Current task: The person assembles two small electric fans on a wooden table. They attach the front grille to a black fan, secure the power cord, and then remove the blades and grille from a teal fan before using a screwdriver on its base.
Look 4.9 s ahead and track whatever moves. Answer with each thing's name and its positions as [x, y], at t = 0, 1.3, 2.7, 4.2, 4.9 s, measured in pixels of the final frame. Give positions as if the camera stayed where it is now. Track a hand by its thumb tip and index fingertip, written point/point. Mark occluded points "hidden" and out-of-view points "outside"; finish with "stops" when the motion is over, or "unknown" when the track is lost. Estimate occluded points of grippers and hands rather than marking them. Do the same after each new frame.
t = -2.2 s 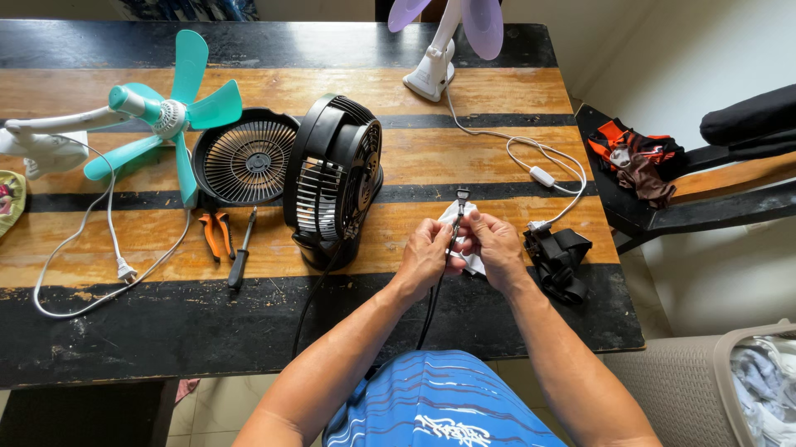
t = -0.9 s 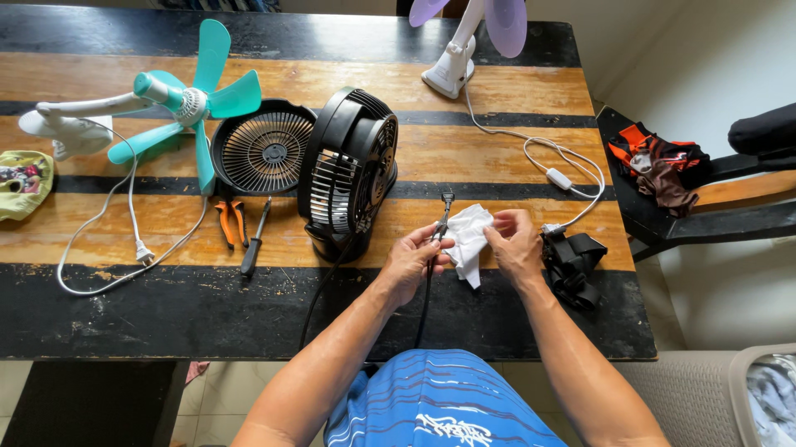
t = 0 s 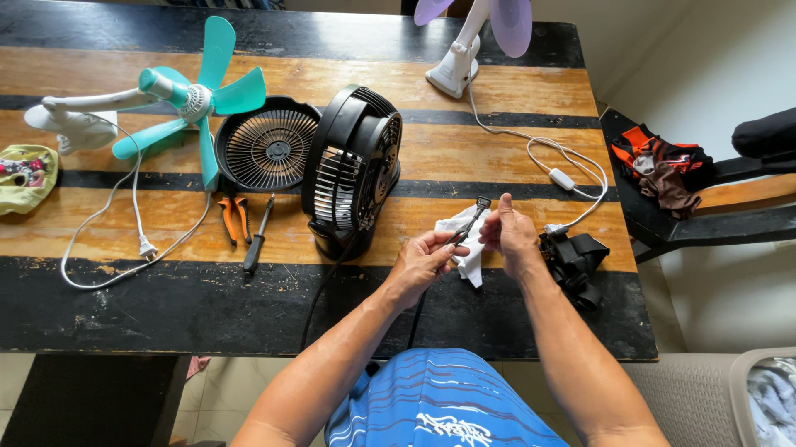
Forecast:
white wiping cloth: [464, 243] [465, 194] [448, 223] [396, 267] [396, 267]
black power cord with plug: [459, 236] [450, 227] [421, 197] [472, 125] [524, 144]
left hand: [453, 244]/[460, 237] [448, 238]/[451, 233] [420, 206]/[434, 206] [451, 255]/[441, 266] [409, 236]/[412, 225]
right hand: [504, 198]/[490, 222] [475, 216]/[474, 200] [447, 255]/[444, 228] [480, 131]/[477, 122] [507, 162]/[508, 157]

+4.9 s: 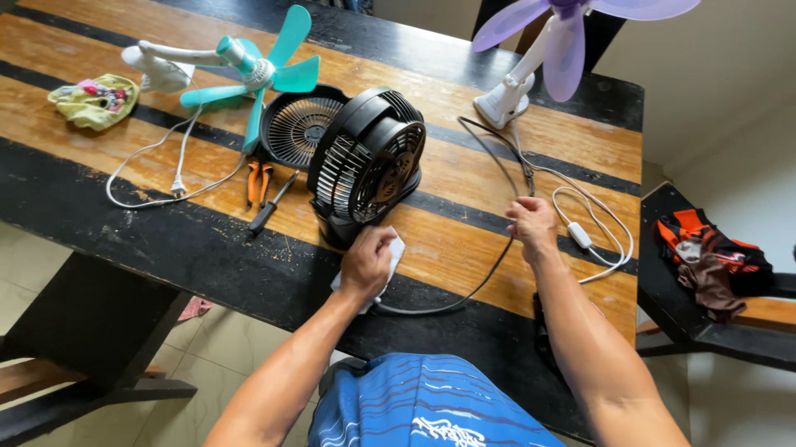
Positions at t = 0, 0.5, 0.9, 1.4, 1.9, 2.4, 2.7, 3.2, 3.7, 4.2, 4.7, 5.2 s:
black desk fan body: [367, 165] [372, 169] [387, 183] [376, 185] [393, 187] [448, 206] [448, 212] [430, 214] [413, 213] [418, 215] [418, 213] [424, 209]
white wiping cloth: [378, 266] [378, 266] [378, 266] [282, 249] [256, 233] [246, 231] stops
black power cord with plug: [529, 192] [518, 169] stops
left hand: [384, 244]/[391, 235] [346, 272]/[343, 262] [359, 278]/[362, 269] [295, 257]/[292, 252] [300, 228]/[307, 223] [361, 214]/[349, 200] [372, 222]/[371, 221] [352, 214]/[358, 211] [337, 189]/[333, 194] [322, 175]/[327, 189] [316, 160]/[333, 182] [321, 174]/[333, 178]
right hand: [510, 205]/[514, 201] [455, 220]/[475, 191] [406, 205]/[423, 194] [319, 154]/[383, 114] [360, 174]/[419, 139] [480, 222]/[495, 191] [486, 240]/[497, 213] [452, 262]/[464, 237] [427, 269]/[445, 255] [447, 242]/[483, 244] [428, 251]/[456, 236] [438, 256]/[470, 247]

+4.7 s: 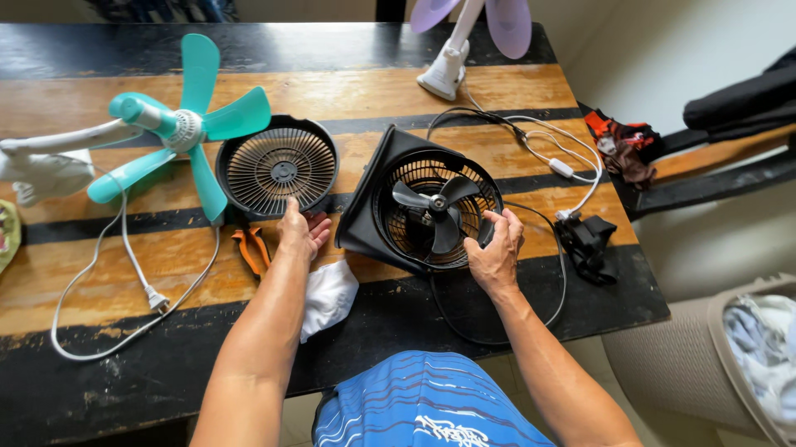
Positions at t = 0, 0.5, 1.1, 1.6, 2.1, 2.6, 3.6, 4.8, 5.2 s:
black desk fan body: [427, 205] [425, 199] [423, 211] [438, 213] [442, 215] [437, 211] [423, 222] stops
round black fan grille: [279, 168] [289, 171] [273, 184] [305, 207] [324, 177] [332, 157] [292, 171] [392, 213] [445, 257]
left hand: [289, 195]/[314, 209] [304, 207]/[317, 206] [296, 226]/[311, 227] [337, 254]/[342, 245] [341, 228]/[350, 217] [340, 210]/[353, 202] [309, 224]/[325, 215] [346, 259]/[361, 259] [365, 271]/[387, 288]
right hand: [469, 238]/[489, 213] [482, 239]/[504, 217] [488, 204]/[483, 211] [487, 203]/[480, 210] [483, 237]/[469, 237] [466, 241]/[457, 246] [463, 247]/[439, 253] [484, 238]/[511, 215] [503, 223]/[481, 215]

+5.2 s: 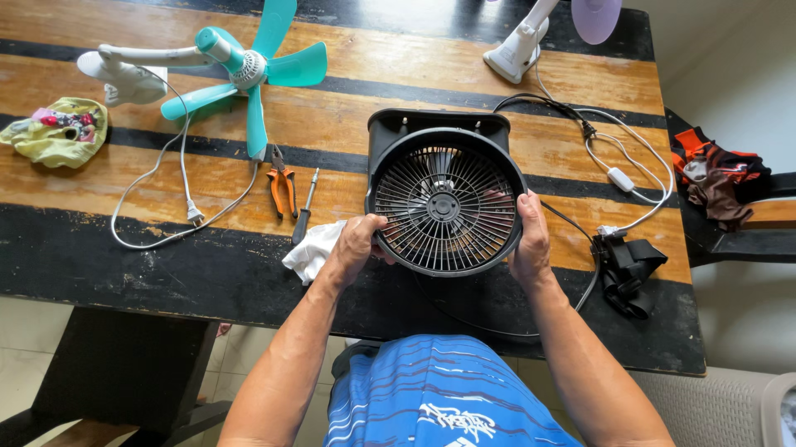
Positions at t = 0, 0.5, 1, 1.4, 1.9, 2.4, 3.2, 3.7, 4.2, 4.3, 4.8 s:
round black fan grille: [445, 202] [447, 206] [452, 213] [456, 187] [452, 182] [473, 181] [462, 207] [440, 162] [450, 181] [449, 183] [441, 177]
left hand: [378, 216]/[397, 238] [373, 211]/[392, 237] [376, 198]/[395, 187] [355, 190]/[403, 182] [375, 186]/[385, 178] [418, 213]/[411, 199] [410, 193]/[413, 192] [415, 198]/[416, 195] [406, 221]/[378, 195] [401, 217]/[370, 191] [397, 208]/[364, 180]
right hand: [525, 196]/[506, 186] [506, 207]/[525, 169] [497, 218]/[520, 179] [496, 221]/[511, 190] [508, 196]/[522, 178] [547, 190]/[539, 185] [516, 164]/[520, 143] [489, 199]/[492, 187] [513, 200]/[517, 186] [512, 199]/[516, 186] [503, 190]/[509, 179]

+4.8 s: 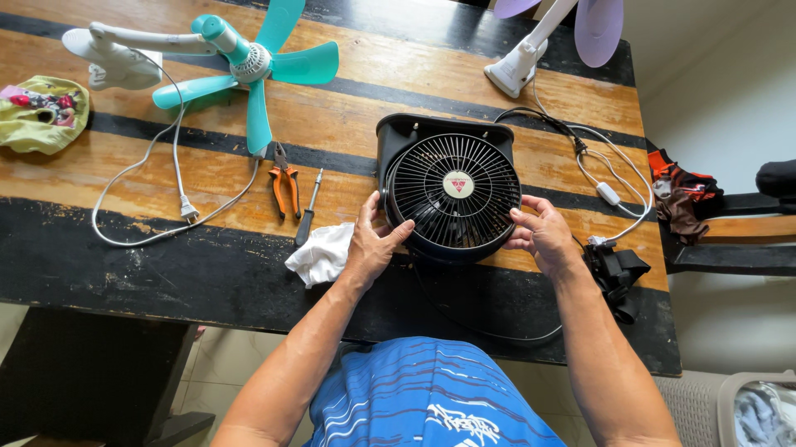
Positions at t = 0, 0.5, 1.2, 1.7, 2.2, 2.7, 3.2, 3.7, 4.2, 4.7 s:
left hand: [413, 224]/[375, 192] [415, 228]/[381, 193] [418, 230]/[378, 196] [416, 225]/[376, 193] [417, 215]/[372, 196] [413, 210]/[369, 189] [411, 211]/[372, 189] [412, 211]/[372, 185] [417, 211]/[375, 188] [437, 221]/[378, 183]
right hand: [514, 210]/[517, 198] [512, 208]/[511, 199] [512, 219]/[508, 202] [505, 225]/[509, 212] [504, 229]/[510, 215] [500, 247]/[512, 222] [500, 245]/[517, 217] [496, 248]/[513, 220] [496, 239]/[515, 223] [512, 224]/[494, 218]

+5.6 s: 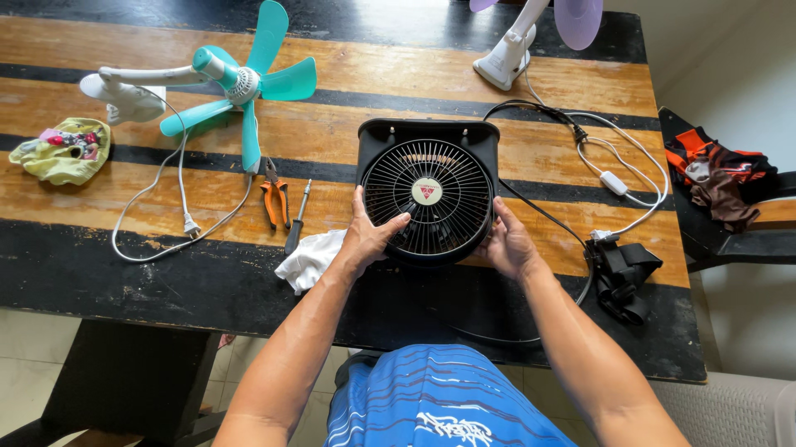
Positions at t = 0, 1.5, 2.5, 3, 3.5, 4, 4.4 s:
left hand: [408, 218]/[356, 187] [361, 186]/[374, 189] [374, 190]/[377, 190] [383, 184]/[381, 193] [374, 185]/[364, 188] [380, 204]/[377, 207] [387, 201]/[356, 212]
right hand: [495, 199]/[471, 207] [483, 187]/[467, 190] [487, 183]/[471, 191] [488, 185]/[473, 193] [466, 204]/[475, 193] [484, 201]/[475, 200] [479, 216]/[487, 202]

